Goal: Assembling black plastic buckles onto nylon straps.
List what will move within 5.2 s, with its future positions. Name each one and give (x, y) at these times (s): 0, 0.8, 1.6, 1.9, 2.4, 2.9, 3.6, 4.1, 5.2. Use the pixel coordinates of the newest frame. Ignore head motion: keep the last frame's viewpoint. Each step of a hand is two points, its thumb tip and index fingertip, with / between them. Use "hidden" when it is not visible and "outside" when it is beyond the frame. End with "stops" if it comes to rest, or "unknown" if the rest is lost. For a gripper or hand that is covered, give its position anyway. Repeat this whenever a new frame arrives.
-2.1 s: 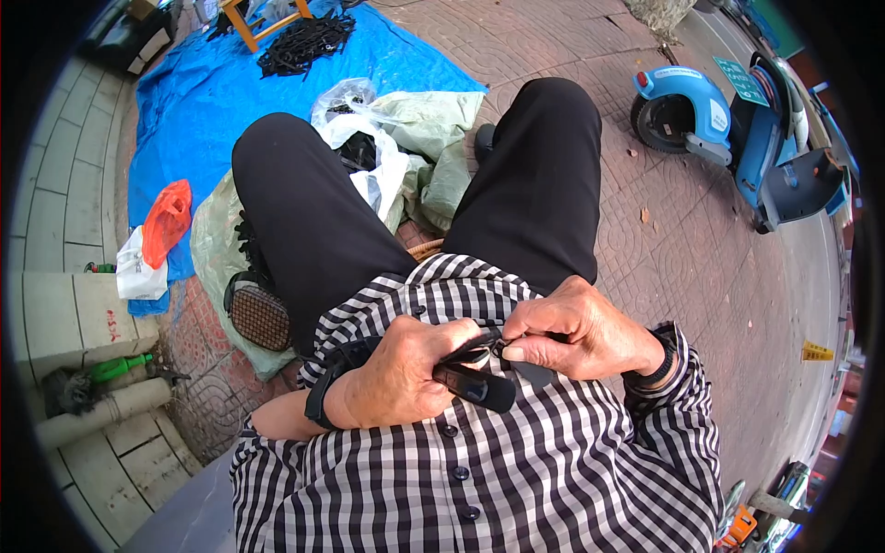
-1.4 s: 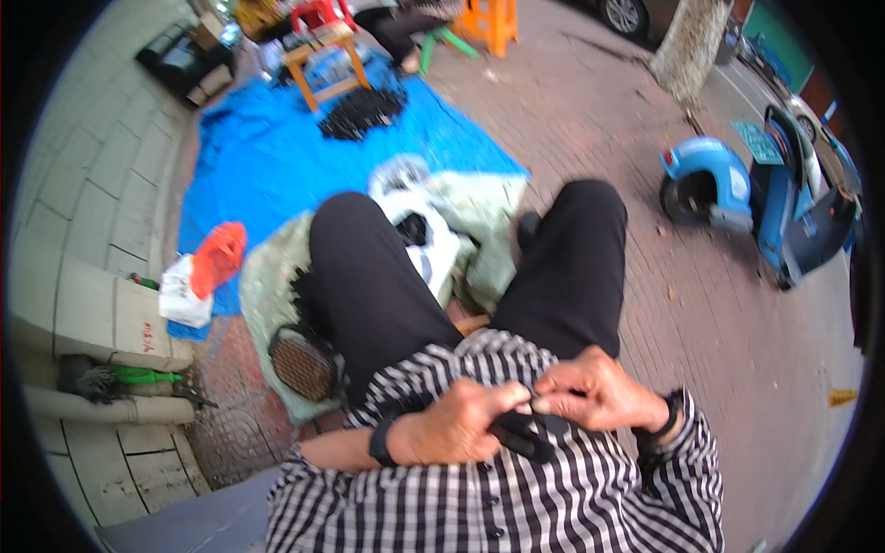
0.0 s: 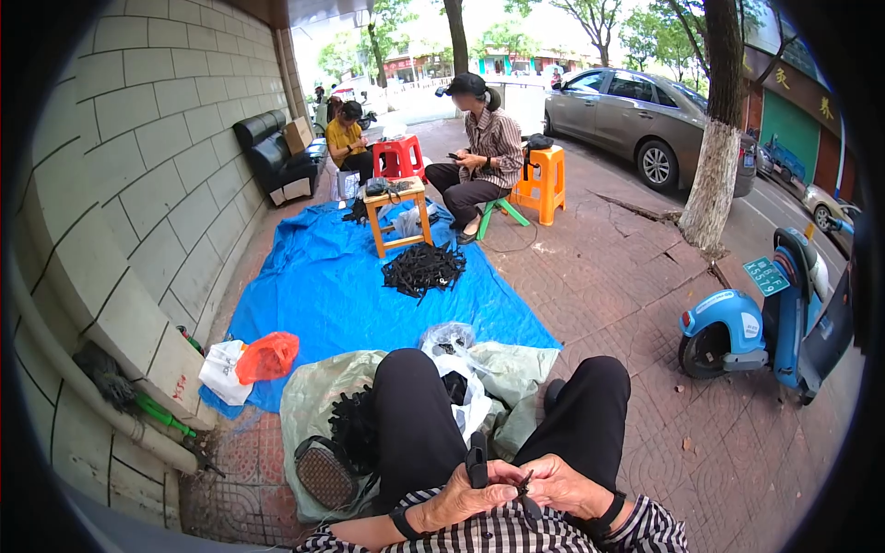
black nylon strap: (526, 494) (515, 473) (536, 464) (530, 458) (520, 453) (520, 464) (523, 465) (518, 459) (513, 439)
small metal buckle: (523, 488) (513, 470) (529, 468) (526, 463) (512, 462) (512, 470) (516, 471) (515, 467) (511, 454)
left hand: (513, 488)/(522, 475) (507, 473)/(505, 468) (522, 485)/(512, 472) (521, 474)/(522, 474) (506, 469)/(509, 466) (507, 478)/(515, 471) (511, 477)/(518, 483) (507, 478)/(519, 479) (507, 464)/(508, 465)
right hand: (522, 485)/(519, 489) (520, 472)/(517, 482) (538, 453)/(532, 469) (535, 445)/(532, 462) (526, 447)/(515, 481) (527, 447)/(516, 470) (532, 442)/(531, 466) (522, 428)/(527, 452) (530, 443)/(522, 439)

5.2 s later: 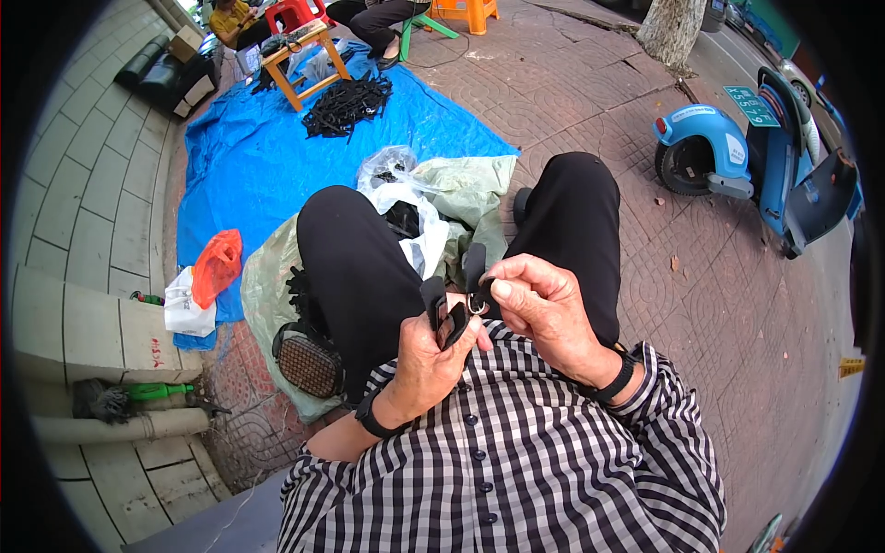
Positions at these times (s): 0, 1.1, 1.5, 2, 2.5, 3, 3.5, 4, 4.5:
bunch of black straps: (444, 315) (419, 315) (427, 332) (431, 344) (469, 363) (441, 329) (516, 333) (273, 270) (300, 271)
black nylon strap: (476, 281) (463, 288) (456, 294) (466, 319) (489, 333) (485, 303) (513, 313) (289, 248) hidden
small metal buckle: (477, 303) (467, 306) (471, 312) (472, 319) (498, 340) (480, 319) hidden hidden hidden
left hand: (476, 316)/(478, 317) (467, 315)/(465, 315) (469, 323)/(464, 329) (478, 334)/(470, 331) (504, 362)/(497, 352) (480, 329)/(479, 319) (509, 342)/(492, 332) (305, 270)/(308, 271) (322, 278)/(324, 271)
right hand: (500, 285)/(487, 281) (483, 296)/(483, 309) (482, 293)/(478, 304) (481, 307)/(468, 309) (504, 324)/(504, 328) (518, 302)/(507, 303) (518, 305)/(529, 306) (521, 260)/(516, 273) (516, 258)/(505, 268)

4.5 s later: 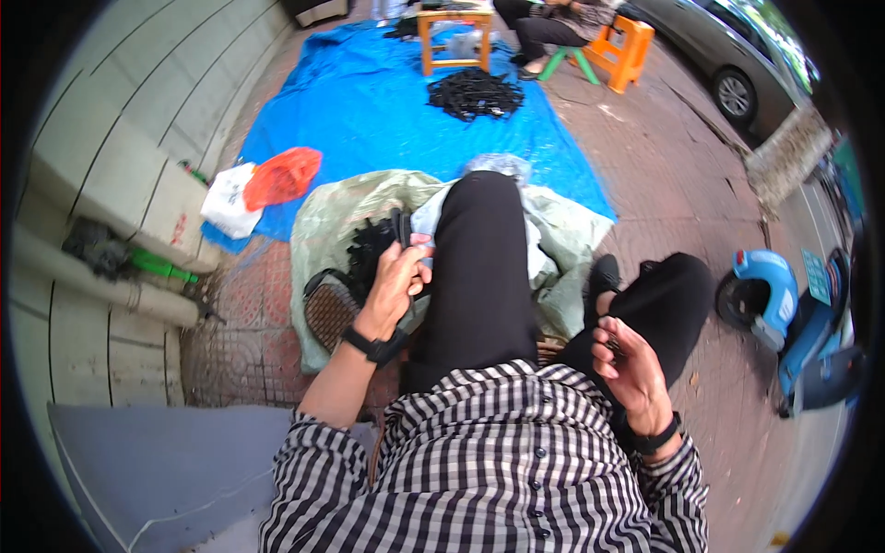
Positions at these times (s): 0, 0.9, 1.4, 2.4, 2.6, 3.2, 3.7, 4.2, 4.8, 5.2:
bunch of black straps: (402, 231) (578, 310) (583, 342) (576, 307) (584, 315) (584, 329) (577, 326) (560, 311) (569, 316) (567, 317)
small metal buckle: hidden (596, 349) (597, 352) (599, 359) (611, 346) (631, 336) (625, 339) (632, 338) (620, 347) (620, 348)
left hand: (424, 249)/(425, 242) (593, 351)/(589, 346) (589, 353)/(598, 335) (594, 341)/(593, 348) (596, 338)/(600, 334) (585, 350)/(595, 360) (584, 354)/(586, 362) (577, 347)/(581, 346) stops
right hand: (619, 322)/(607, 326) (644, 322)/(608, 321) (642, 327)/(614, 326) (591, 370)/(606, 348) (616, 358)/(617, 341) (643, 342)/(631, 333) (635, 345)/(622, 336) (642, 343)/(629, 336) (630, 353)/(619, 340) (629, 356)/(619, 343)

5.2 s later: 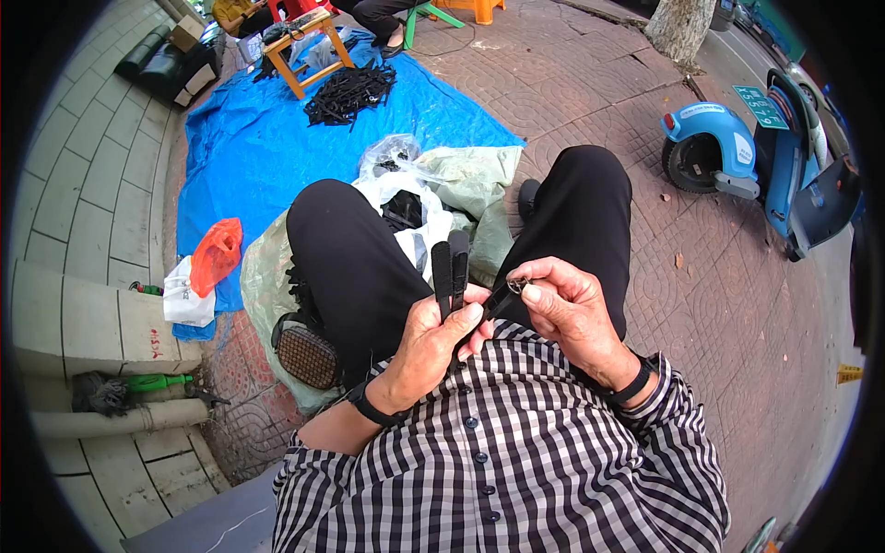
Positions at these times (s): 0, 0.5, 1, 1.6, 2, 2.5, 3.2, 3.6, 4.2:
bunch of black straps: (449, 276) (457, 279) (459, 284) (463, 289) (465, 285) (464, 284) (473, 292) (472, 290) (460, 294)
small metal buckle: (517, 285) (510, 298) (501, 319) (508, 298) (506, 305) (504, 305) (507, 314) (509, 317) (497, 313)
black nylon strap: (498, 301) (503, 308) (505, 314) (508, 294) (509, 298) (511, 296) (520, 304) (519, 303) (508, 292)
left hand: (475, 304)/(492, 298) (482, 310)/(499, 303) (489, 316)/(500, 301) (485, 318)/(494, 324) (486, 311)/(497, 313) (486, 312)/(494, 309) (493, 321)/(502, 325) (494, 319)/(502, 327) (485, 318)/(494, 329)
right hand: (529, 289)/(515, 279) (518, 306)/(510, 290) (510, 328)/(512, 324) (520, 304)/(512, 299) (523, 303)/(516, 292) (522, 303)/(502, 291) (518, 314)/(506, 301) (517, 316)/(502, 307) (508, 308)/(486, 307)

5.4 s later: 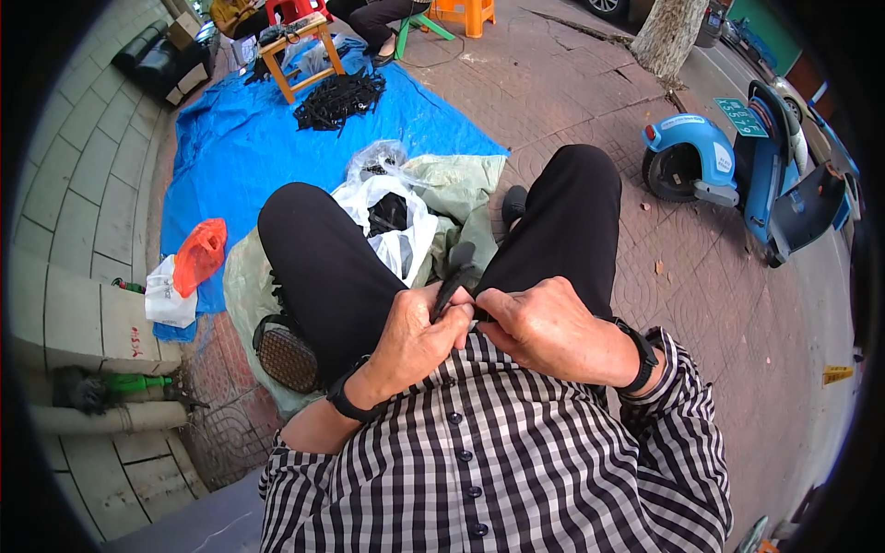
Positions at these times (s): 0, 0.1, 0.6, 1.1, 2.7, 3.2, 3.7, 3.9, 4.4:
bunch of black straps: (449, 285) (437, 279) (436, 313) (440, 323) (470, 317) (463, 308) (468, 312) (473, 316) (477, 342)
small metal buckle: (483, 310) (483, 311) (505, 337) (511, 352) (511, 368) (516, 361) (509, 365) stops
black nylon strap: (477, 311) (478, 311) (491, 338) (496, 351) (505, 366) (505, 361) (505, 364) (504, 366) (513, 369)
left hand: (470, 305)/(468, 318) (469, 306)/(471, 321) (472, 330)/(474, 342) (479, 342)/(481, 350) (505, 351)/(493, 371) (498, 340)/(493, 367) (499, 355)/(493, 368) (503, 359)/(496, 366) (489, 363)/(485, 371)
right hand: (493, 328)/(501, 313) (493, 328)/(497, 311) (503, 348)/(502, 323) (510, 361)/(512, 344) (514, 378)/(511, 352) (515, 376)/(507, 353) (514, 377)/(513, 357) (513, 377)/(519, 360) (519, 384)/(511, 361)

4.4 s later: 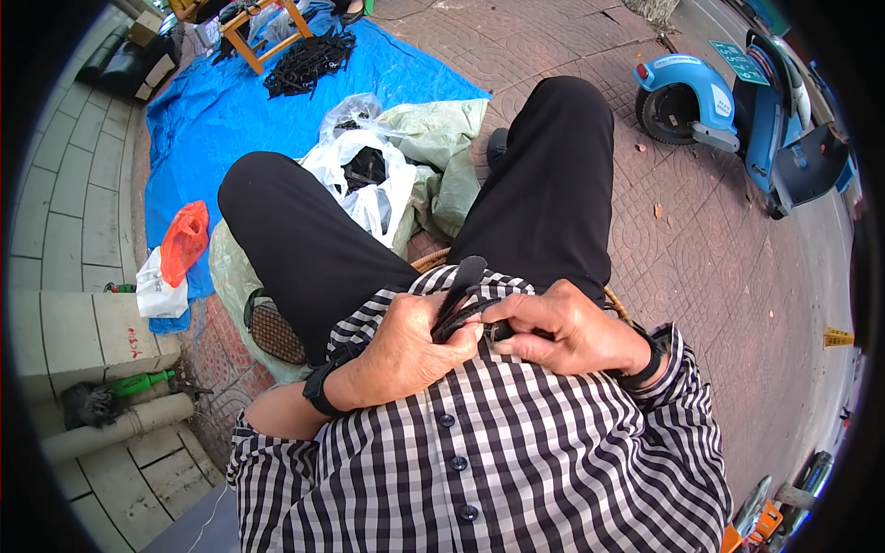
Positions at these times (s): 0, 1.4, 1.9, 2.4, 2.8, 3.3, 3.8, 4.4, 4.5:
bunch of black straps: (458, 301) (466, 296) (453, 289) (459, 304) (477, 334) (479, 336) (457, 315) (456, 309) (460, 308)
small metal buckle: (492, 332) (497, 337) (507, 339) (503, 347) (498, 350) (492, 352) (487, 355) (494, 348) (496, 348)
black nylon strap: (499, 330) (506, 337) (496, 342) (510, 347) (502, 346) (493, 345) (484, 344) (505, 346) (506, 347)
left hand: (472, 324)/(469, 333) (485, 334)/(487, 342) (482, 332)/(480, 351) (490, 356)/(484, 354) (486, 356)/(475, 350) (479, 355)/(478, 350) (473, 355)/(469, 363) (480, 344)/(483, 358) (483, 342)/(486, 355)
right hand: (506, 348)/(497, 321) (500, 355)/(504, 330) (508, 351)/(503, 333) (508, 360)/(503, 343) (503, 365)/(504, 344) (507, 358)/(506, 348) (497, 358)/(503, 345) (507, 357)/(500, 339) (502, 364)/(498, 335)

